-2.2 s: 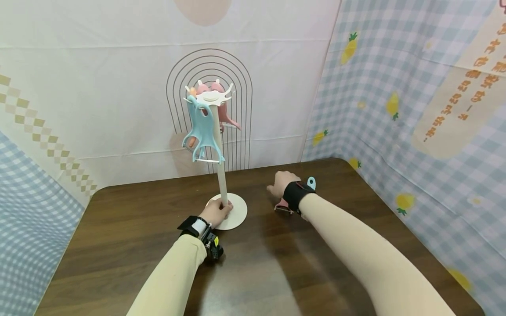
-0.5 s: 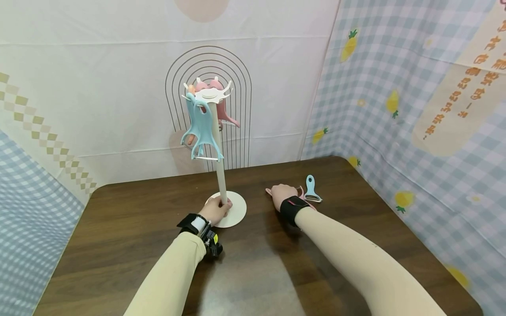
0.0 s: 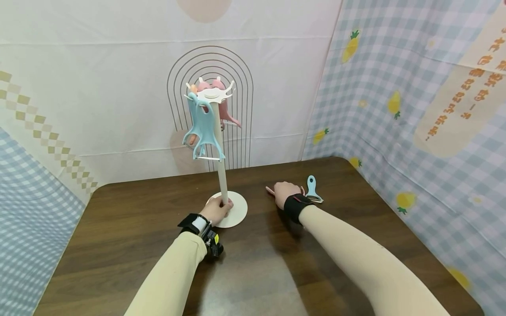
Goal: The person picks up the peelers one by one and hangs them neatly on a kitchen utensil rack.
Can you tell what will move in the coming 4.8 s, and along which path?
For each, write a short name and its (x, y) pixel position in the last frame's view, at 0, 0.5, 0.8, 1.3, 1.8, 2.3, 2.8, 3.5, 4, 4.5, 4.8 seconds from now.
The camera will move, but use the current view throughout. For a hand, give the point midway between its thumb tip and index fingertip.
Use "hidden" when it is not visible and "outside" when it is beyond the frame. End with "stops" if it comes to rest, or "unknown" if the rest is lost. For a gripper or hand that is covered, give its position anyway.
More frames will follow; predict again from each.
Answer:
pink peeler: (271, 190) (262, 158) (260, 128) (255, 99) (242, 92) (238, 95) (234, 103) (231, 112) stops
pink peeler: (303, 191) (303, 191) (303, 191) (303, 191) (303, 191) (303, 191) (303, 191) (303, 191) (304, 205) stops
right hand: (279, 196) (267, 164) (263, 135) (257, 109) (245, 103) (242, 107) (239, 116) (272, 142) (292, 191) (305, 198) (305, 201)

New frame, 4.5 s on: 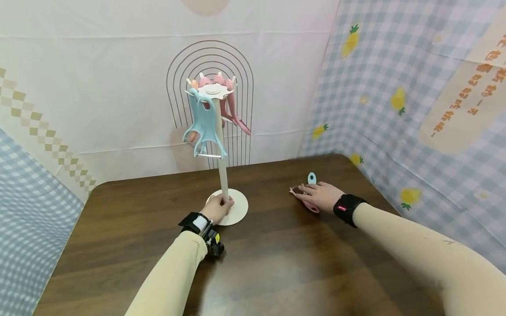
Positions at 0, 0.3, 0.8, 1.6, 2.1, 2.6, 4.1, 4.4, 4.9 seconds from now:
pink peeler: (306, 203) (306, 204) (299, 204) (284, 189) (281, 130) (258, 95) (233, 119) stops
right hand: (307, 196) (307, 199) (304, 201) (294, 191) (283, 136) (261, 103) (264, 114) (283, 136) (306, 182)

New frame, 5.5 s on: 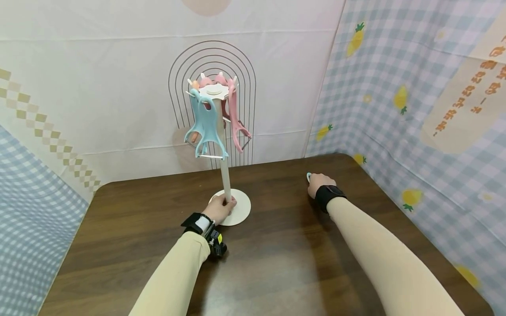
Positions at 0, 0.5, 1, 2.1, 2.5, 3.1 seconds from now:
light blue peeler: (309, 177) (307, 179) (305, 183) (296, 150) (295, 117) hidden
right hand: (314, 187) (315, 189) (314, 189) (295, 154) (276, 122) (234, 113)

